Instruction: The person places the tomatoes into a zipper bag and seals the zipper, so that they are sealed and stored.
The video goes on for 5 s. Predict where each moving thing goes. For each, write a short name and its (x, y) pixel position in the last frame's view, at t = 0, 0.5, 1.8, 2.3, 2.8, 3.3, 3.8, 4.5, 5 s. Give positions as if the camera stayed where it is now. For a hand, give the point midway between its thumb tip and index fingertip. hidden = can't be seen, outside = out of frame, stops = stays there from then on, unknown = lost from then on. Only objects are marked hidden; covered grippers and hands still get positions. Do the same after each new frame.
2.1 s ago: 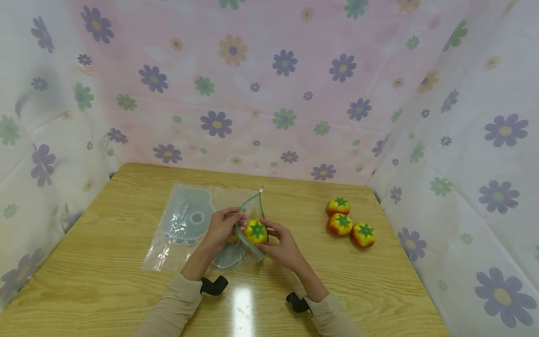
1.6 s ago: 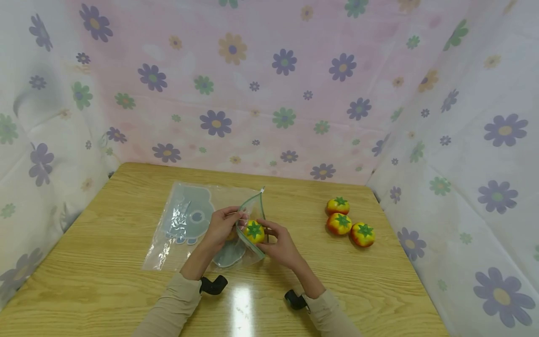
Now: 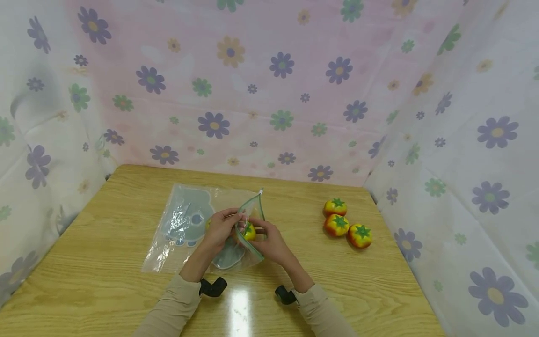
yellow-red toy tomato: (337, 226) (337, 226) (337, 226) (337, 226) (337, 226) (336, 223) (329, 223) (321, 223) (320, 223)
right hand: (251, 231) (249, 232) (277, 220) (288, 220) (305, 216) (334, 213) (333, 218) (328, 221) (327, 221)

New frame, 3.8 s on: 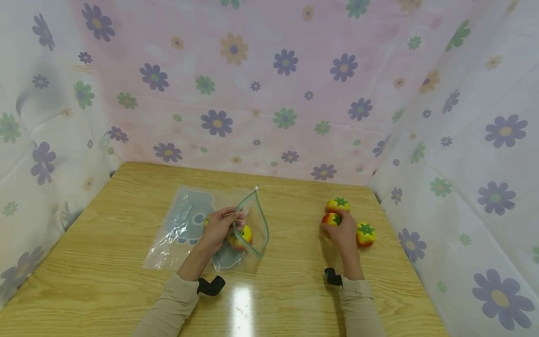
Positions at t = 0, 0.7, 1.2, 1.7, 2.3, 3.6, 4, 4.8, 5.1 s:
yellow-red toy tomato: (332, 222) (324, 222) (322, 222) (322, 223) (320, 225) (296, 227) (290, 229) (279, 231) (275, 228)
right hand: (336, 217) (331, 220) (330, 220) (330, 221) (328, 223) (305, 227) (299, 230) (288, 231) (285, 229)

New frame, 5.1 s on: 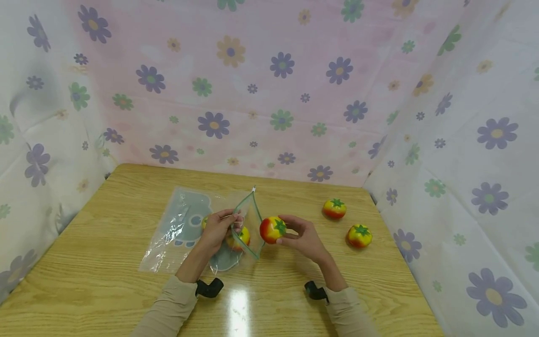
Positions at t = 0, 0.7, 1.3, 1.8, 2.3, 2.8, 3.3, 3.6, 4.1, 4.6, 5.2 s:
yellow-red toy tomato: (272, 229) (261, 233) (256, 237) (255, 237) (253, 237) (252, 239) (248, 238) (247, 236) (245, 234) (240, 236) (234, 238)
right hand: (282, 230) (270, 233) (265, 237) (263, 237) (261, 238) (261, 237) (258, 236) (255, 234) (253, 231) (253, 233) (246, 232)

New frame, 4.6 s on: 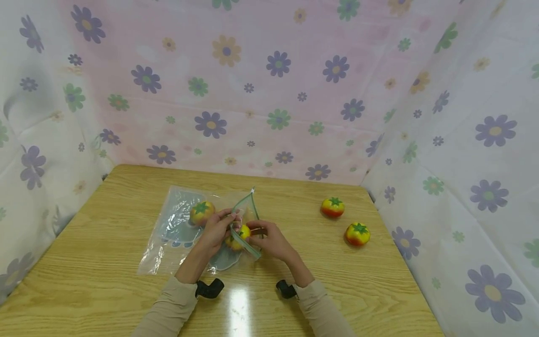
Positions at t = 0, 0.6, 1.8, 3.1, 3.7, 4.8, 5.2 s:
right hand: (251, 233) (244, 232) (273, 222) (348, 213) (367, 228) (364, 233) (364, 234)

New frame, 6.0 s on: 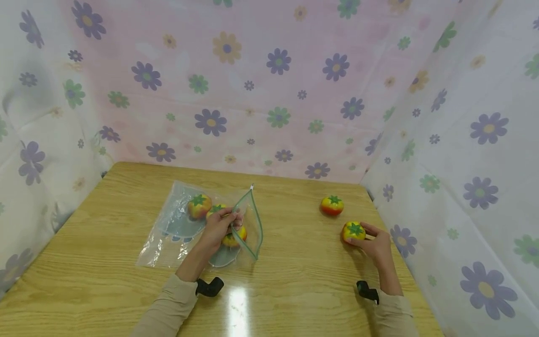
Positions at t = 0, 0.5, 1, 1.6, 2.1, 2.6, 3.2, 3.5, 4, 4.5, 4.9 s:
yellow-red toy tomato: (353, 233) (347, 234) (330, 235) (304, 243) (287, 246) (274, 240) (262, 233) (257, 232) (254, 232) stops
right hand: (361, 232) (354, 232) (339, 234) (313, 245) (296, 247) (283, 242) (271, 234) (265, 232) (260, 233) stops

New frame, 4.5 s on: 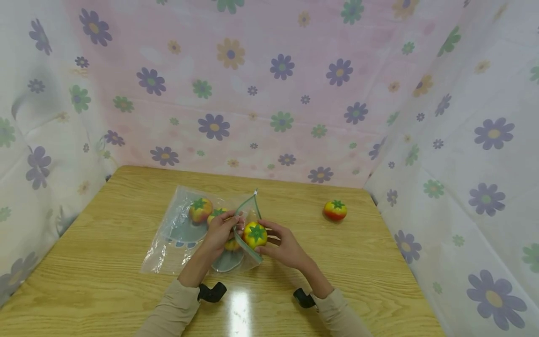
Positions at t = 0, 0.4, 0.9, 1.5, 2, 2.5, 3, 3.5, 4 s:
yellow-red toy tomato: (255, 235) (255, 236) (253, 235) (249, 235) (246, 240) (243, 240) (243, 239) (242, 240) (239, 241)
right hand: (261, 235) (262, 237) (258, 236) (256, 236) (254, 238) (252, 238) stops

